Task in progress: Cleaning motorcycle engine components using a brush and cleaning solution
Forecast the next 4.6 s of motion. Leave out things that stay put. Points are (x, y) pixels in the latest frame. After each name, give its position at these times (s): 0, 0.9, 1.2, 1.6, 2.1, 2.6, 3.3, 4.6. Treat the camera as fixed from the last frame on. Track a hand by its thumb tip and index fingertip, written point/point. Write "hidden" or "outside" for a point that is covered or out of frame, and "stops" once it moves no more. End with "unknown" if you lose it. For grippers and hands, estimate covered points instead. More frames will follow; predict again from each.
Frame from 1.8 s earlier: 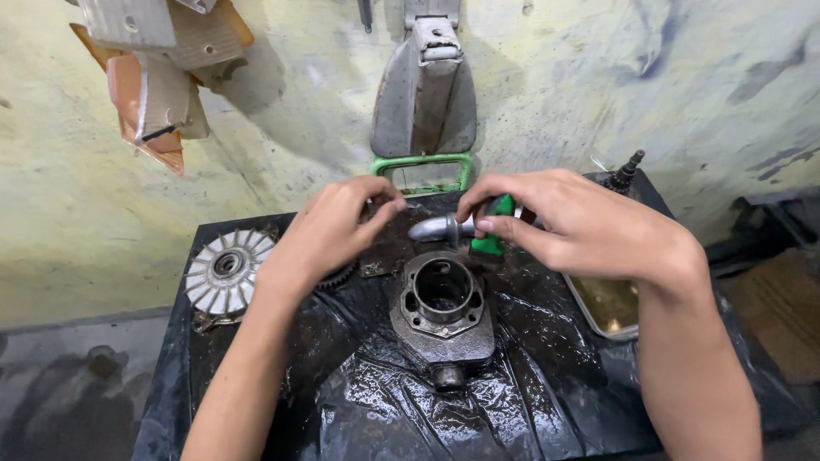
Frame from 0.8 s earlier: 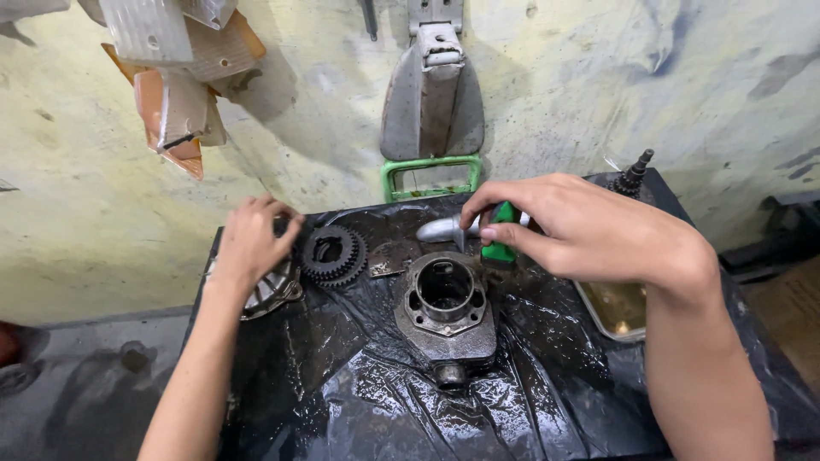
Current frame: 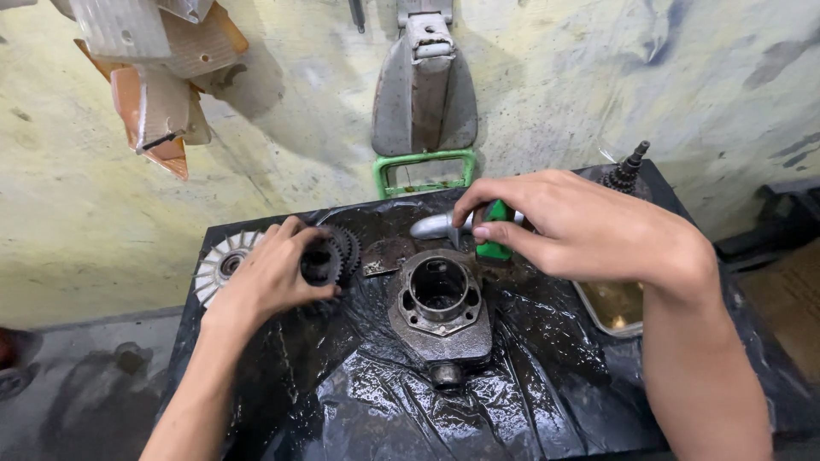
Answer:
green-handled cleaning brush: (495, 234) (494, 237) (494, 233) (486, 236) (483, 232) (478, 227) (471, 225) (479, 224)
dark toothed gear ring: (320, 257) (287, 433) (273, 452) stops
left hand: (336, 298)/(325, 235) outside/(303, 394) (351, 392)/(322, 335) (374, 208)/(376, 217) (384, 227)/(399, 240) (297, 199)/(345, 205) (10, 175)/(9, 199) (61, 333)/(198, 325)
right hand: (476, 234)/(460, 221) (484, 226)/(462, 215) (485, 224)/(463, 214) (480, 221)/(458, 209) (474, 217)/(450, 202) stops

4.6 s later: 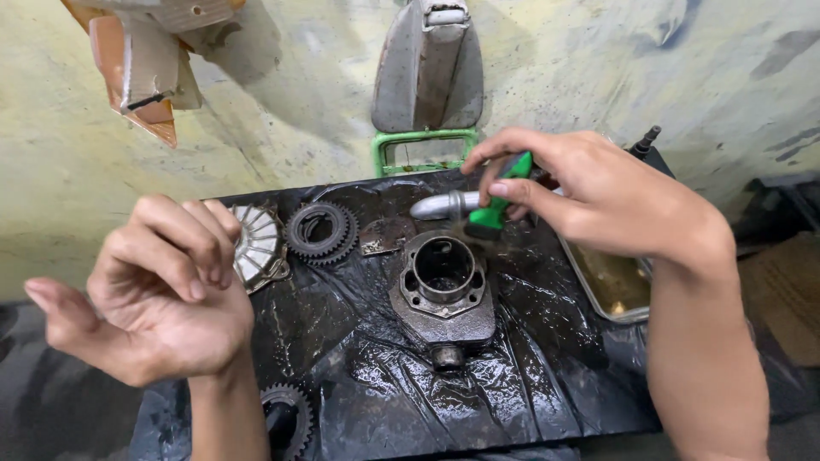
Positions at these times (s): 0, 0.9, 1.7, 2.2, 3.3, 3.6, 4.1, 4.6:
green-handled cleaning brush: (496, 202) (488, 196) (483, 200) (509, 220) (493, 205) (493, 211) stops
dark toothed gear ring: (278, 421) (279, 422) (286, 389) (288, 282) (324, 225) (321, 225) stops
left hand: (47, 303)/(199, 300) (307, 448)/(285, 380) (311, 419)/(291, 340) (314, 313)/(295, 242) (341, 251)/(333, 193) (411, 212)/(412, 185) (487, 217)/(477, 198) (485, 207)/(478, 178)

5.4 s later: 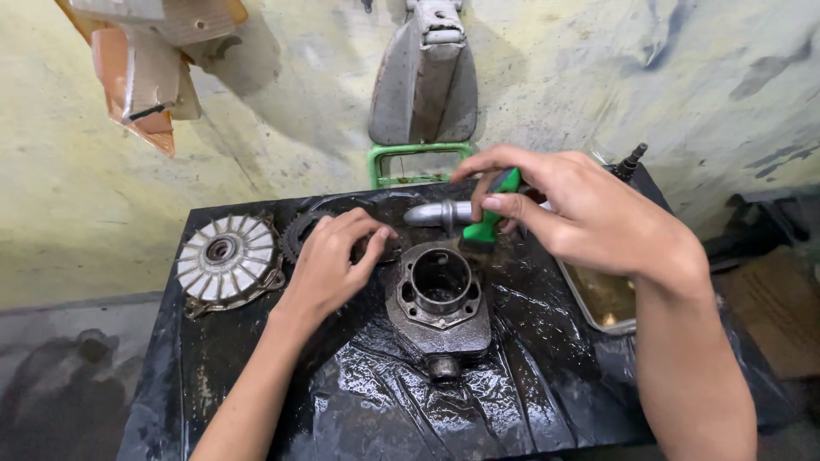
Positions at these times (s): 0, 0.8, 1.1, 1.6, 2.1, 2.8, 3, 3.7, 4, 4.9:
green-handled cleaning brush: (491, 215) (495, 219) (496, 217) (491, 217) (478, 209) (468, 205) (495, 218) (493, 210) (492, 214) (479, 215)
left hand: (384, 236)/(384, 241) (367, 263)/(382, 270) (358, 268)/(379, 275) (371, 262)/(390, 273) (385, 264)/(384, 269) (377, 267)/(369, 275) (377, 267)/(371, 278) (373, 269)/(371, 282) (373, 270)/(371, 287) (373, 280)/(373, 294)
right hand: (486, 207)/(453, 185) (484, 186)/(459, 179) (485, 183)/(461, 177) (478, 185)/(462, 186) (475, 188)/(452, 183) (475, 195)/(449, 185) (484, 192)/(464, 188) (485, 191)/(464, 185) (484, 198)/(459, 189) (472, 201)/(449, 192)

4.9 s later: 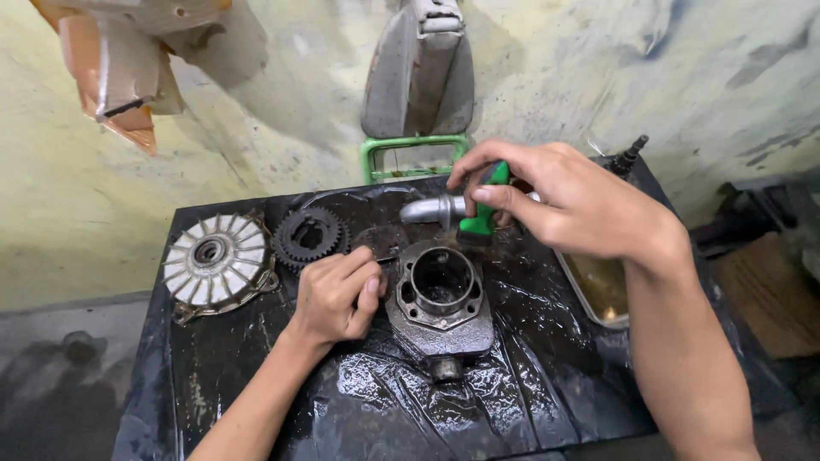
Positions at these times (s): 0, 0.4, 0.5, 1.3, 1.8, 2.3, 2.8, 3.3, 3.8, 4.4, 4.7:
green-handled cleaning brush: (484, 210) (501, 219) (491, 212) (506, 228) (479, 203) (506, 223) (505, 256) (507, 210) (506, 227) (512, 263) (495, 271)
right hand: (477, 195)/(452, 186) (479, 196)/(462, 199) (473, 193)/(458, 192) (480, 205)/(466, 203) (478, 188)/(464, 191) (485, 191)/(478, 193) (485, 217)/(474, 225) (494, 189)/(476, 190) (489, 197)/(477, 207) (492, 233)/(479, 245) (481, 237)/(468, 249)

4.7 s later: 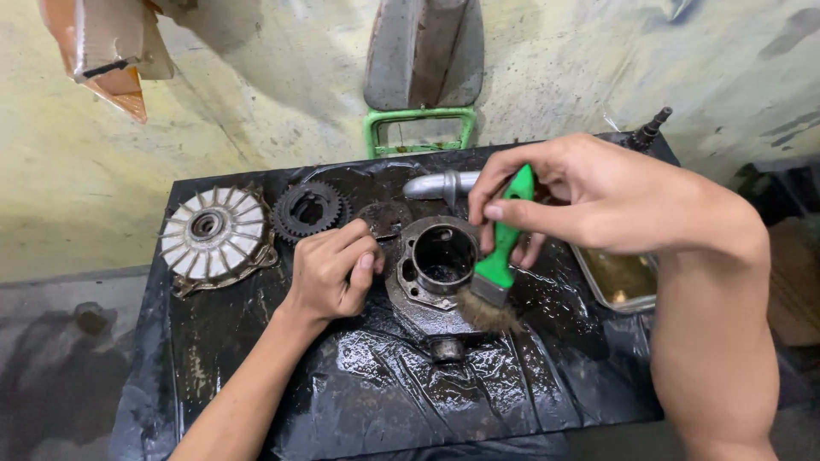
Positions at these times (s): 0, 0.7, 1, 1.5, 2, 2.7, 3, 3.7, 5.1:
green-handled cleaning brush: (502, 250) (512, 239) (503, 260) (507, 282) (477, 309) (519, 248) (527, 244) (521, 194) (517, 211)
right hand: (488, 213)/(475, 226) (490, 228)/(469, 233) (492, 244)/(467, 247) (505, 305)/(482, 306) (526, 292)/(497, 309) (538, 235)/(513, 252) (535, 217)/(515, 234) (527, 173)/(506, 190) (514, 203)/(500, 201)

